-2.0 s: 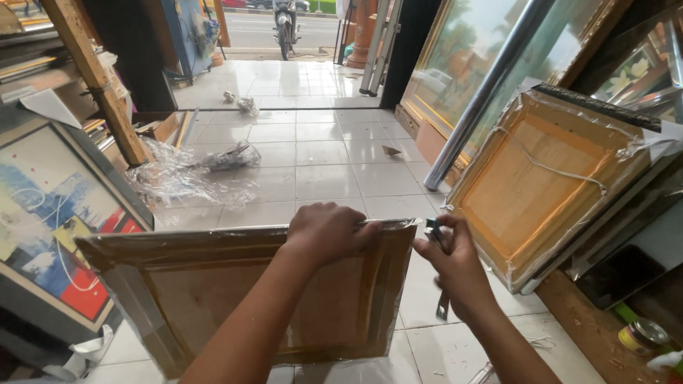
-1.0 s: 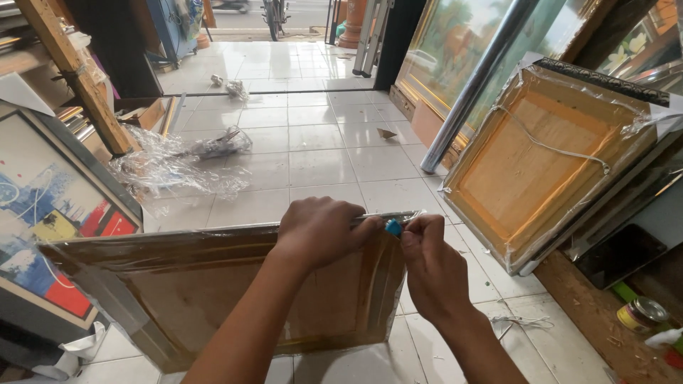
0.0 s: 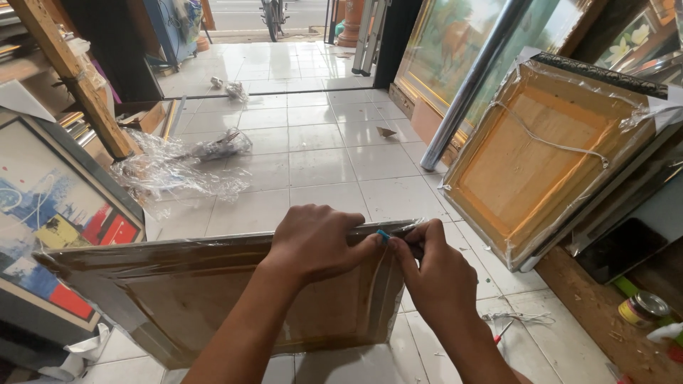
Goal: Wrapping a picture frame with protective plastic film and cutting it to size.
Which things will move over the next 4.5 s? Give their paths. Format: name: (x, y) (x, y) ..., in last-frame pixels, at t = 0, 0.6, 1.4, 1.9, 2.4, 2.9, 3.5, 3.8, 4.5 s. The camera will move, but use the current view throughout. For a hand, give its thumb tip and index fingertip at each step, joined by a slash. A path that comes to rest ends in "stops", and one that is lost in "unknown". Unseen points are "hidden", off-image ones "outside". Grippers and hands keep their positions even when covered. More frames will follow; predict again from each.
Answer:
plastic-wrapped brown picture frame: (243, 303) (262, 294) (272, 289) (268, 288) (268, 289) (269, 291) (267, 299) (268, 295) (273, 293)
metal stapler with blue tip: (406, 251) (427, 248) (409, 243) (409, 239) (409, 240) (415, 241) (459, 236) (469, 252) (455, 246)
left hand: (375, 242)/(345, 242) (361, 221)/(359, 216) (378, 221)/(362, 234) (374, 235)/(367, 231) (381, 231)/(365, 234) (380, 230)/(372, 230) (438, 251)/(421, 219) (434, 254)/(420, 221) (425, 227)/(418, 227)
right hand: (395, 241)/(415, 244) (437, 222)/(415, 220) (410, 235)/(411, 229) (398, 235)/(405, 229) (400, 236)/(404, 232) (399, 234)/(410, 236) (437, 229)/(429, 215) (437, 229)/(437, 230) (434, 228)/(431, 227)

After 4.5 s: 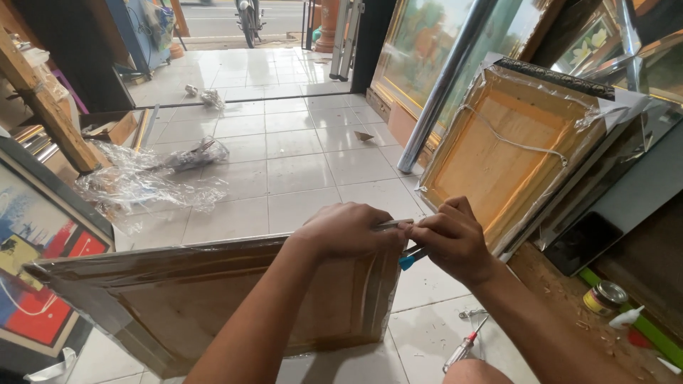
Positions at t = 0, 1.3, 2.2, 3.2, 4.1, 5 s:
metal stapler with blue tip: (424, 252) (436, 275) (423, 253) (444, 247) (417, 279) (429, 254)
left hand: (393, 235)/(387, 234) (388, 225)/(382, 226) (383, 233)/(373, 242) (386, 244)/(371, 241) (396, 225)/(378, 242) (395, 233)/(386, 226)
right hand: (403, 235)/(400, 234) (453, 232)/(439, 250) (409, 242)/(416, 238) (408, 240)/(418, 230) (409, 232)/(409, 255) (411, 237)/(410, 219)

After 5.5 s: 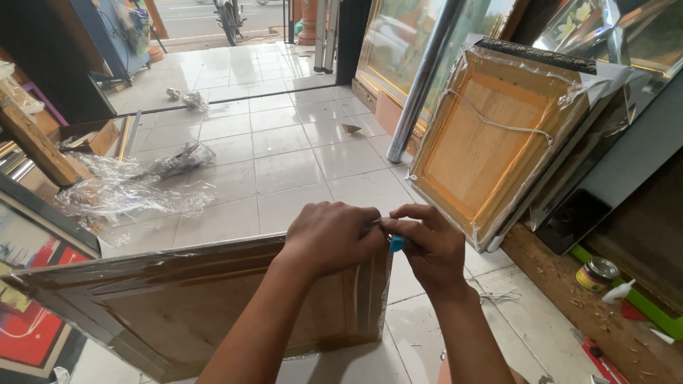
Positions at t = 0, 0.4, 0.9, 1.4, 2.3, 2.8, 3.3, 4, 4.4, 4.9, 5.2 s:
plastic-wrapped brown picture frame: (229, 313) (229, 312) (227, 310) (230, 310) (226, 312) (241, 306) (308, 300) (338, 288) (332, 292) (332, 299) (327, 293)
metal stapler with blue tip: (412, 252) (415, 263) (436, 252) (406, 249) (403, 242) (412, 255) (377, 238) (379, 198) (376, 199) (326, 248) (335, 247)
left hand: (379, 231)/(371, 227) (381, 223)/(374, 227) (386, 230)/(365, 231) (381, 233)/(365, 236) (387, 236)/(363, 240) (283, 268)/(273, 245) (339, 236)/(315, 232) (188, 281)/(211, 258) (167, 353)/(167, 356) (278, 266)/(265, 257) (263, 257)/(272, 223)
right hand: (392, 228)/(383, 227) (396, 236)/(388, 229) (460, 229)/(428, 227) (413, 240)/(404, 241) (403, 236)/(400, 249) (382, 255)/(395, 242) (359, 234)/(345, 199) (362, 203)/(360, 192) (366, 206)/(357, 193) (315, 249)/(291, 230) (321, 241)/(303, 235)

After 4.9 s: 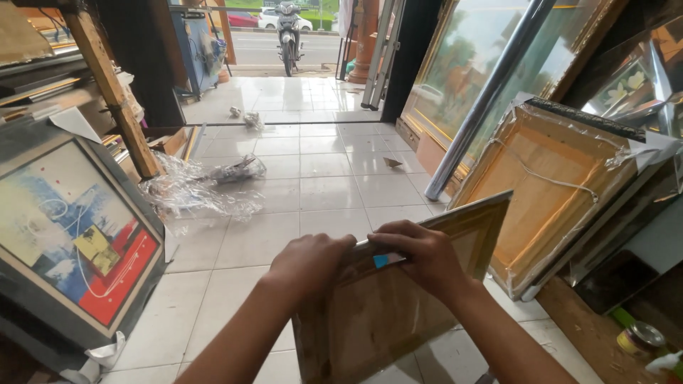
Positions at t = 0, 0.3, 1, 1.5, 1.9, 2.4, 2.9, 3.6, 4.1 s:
plastic-wrapped brown picture frame: (395, 304) (390, 298) (389, 297) (389, 296) (387, 294) (392, 294) (394, 296) (395, 298) (372, 285)
metal stapler with blue tip: (395, 258) (400, 260) (400, 269) (394, 278) (414, 286) (413, 297) (406, 263) (403, 263) (430, 290)
left hand: (351, 268)/(339, 259) (338, 259)/(350, 231) (369, 242)/(343, 268) (377, 253)/(376, 247) (375, 243)/(361, 256) (377, 247)/(366, 255) (379, 249)/(369, 259) (378, 257)/(367, 265) (326, 233)/(304, 228)
right hand: (383, 259)/(368, 239) (386, 253)/(375, 245) (384, 259)/(378, 251) (389, 263)/(383, 251) (409, 266)/(412, 256) (431, 251)/(431, 274) (414, 257)/(397, 267) (399, 260)/(403, 270) (429, 265)/(423, 264)

